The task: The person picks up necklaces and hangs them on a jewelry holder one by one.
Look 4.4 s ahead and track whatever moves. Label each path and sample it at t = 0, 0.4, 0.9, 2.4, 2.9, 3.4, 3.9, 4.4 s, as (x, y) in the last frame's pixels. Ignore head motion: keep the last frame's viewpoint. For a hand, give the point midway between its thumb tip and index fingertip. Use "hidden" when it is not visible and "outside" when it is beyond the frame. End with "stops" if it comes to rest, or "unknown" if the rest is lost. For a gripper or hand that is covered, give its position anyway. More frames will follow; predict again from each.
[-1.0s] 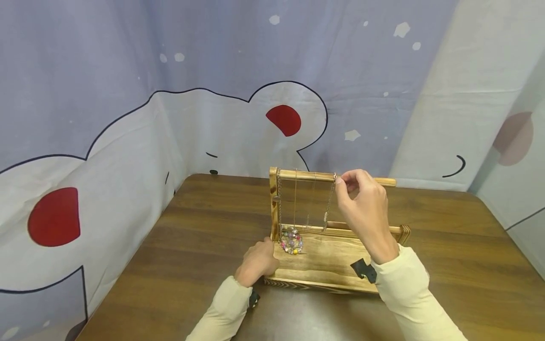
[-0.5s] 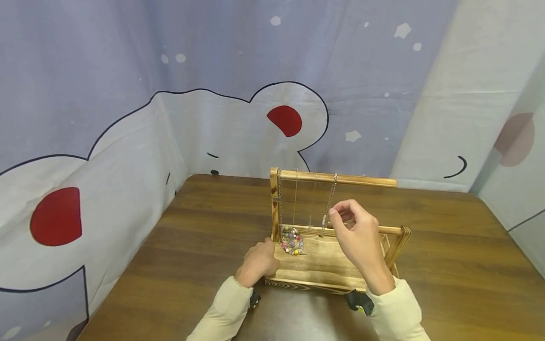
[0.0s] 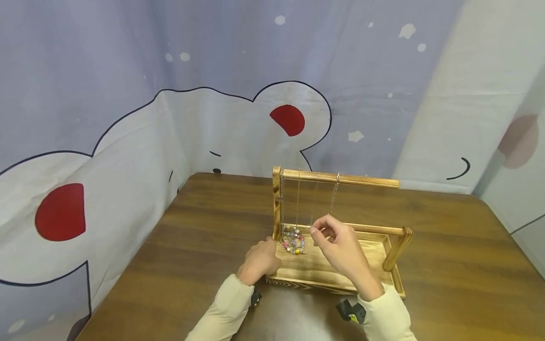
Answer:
colorful beaded necklace: (294, 242) (294, 242) (293, 241) (294, 255) (297, 255) (301, 258) (307, 259) (308, 255)
right hand: (308, 229) (295, 249) (293, 254) (302, 270) (305, 260) (304, 249) (305, 244) (307, 237)

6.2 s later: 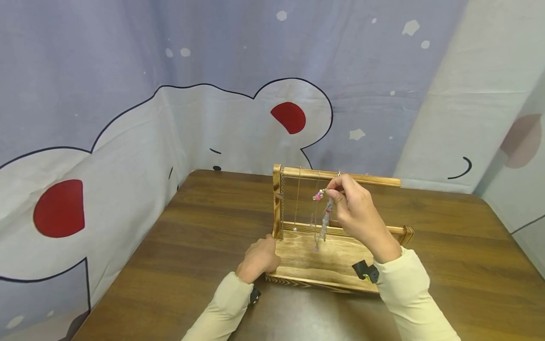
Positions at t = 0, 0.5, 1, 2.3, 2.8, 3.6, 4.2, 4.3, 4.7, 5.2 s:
colorful beaded necklace: (324, 218) (323, 221) (327, 219) (370, 211) (387, 209) (409, 204) (401, 198) (399, 197) (395, 188) (383, 185)
right hand: (325, 192) (326, 197) (334, 198) (379, 186) (394, 184) (423, 173) (413, 165) (411, 162) (404, 155) (392, 148)

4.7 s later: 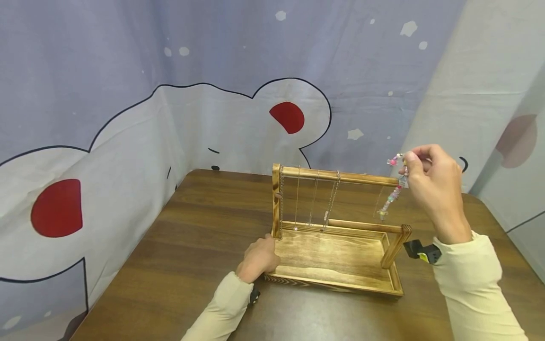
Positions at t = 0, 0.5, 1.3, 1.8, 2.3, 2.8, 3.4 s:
colorful beaded necklace: (393, 188) (382, 184) (362, 185) (359, 189) (356, 194) (350, 214) (350, 214)
right hand: (402, 155) (390, 148) (367, 151) (362, 160) (362, 163) (369, 162) (379, 179)

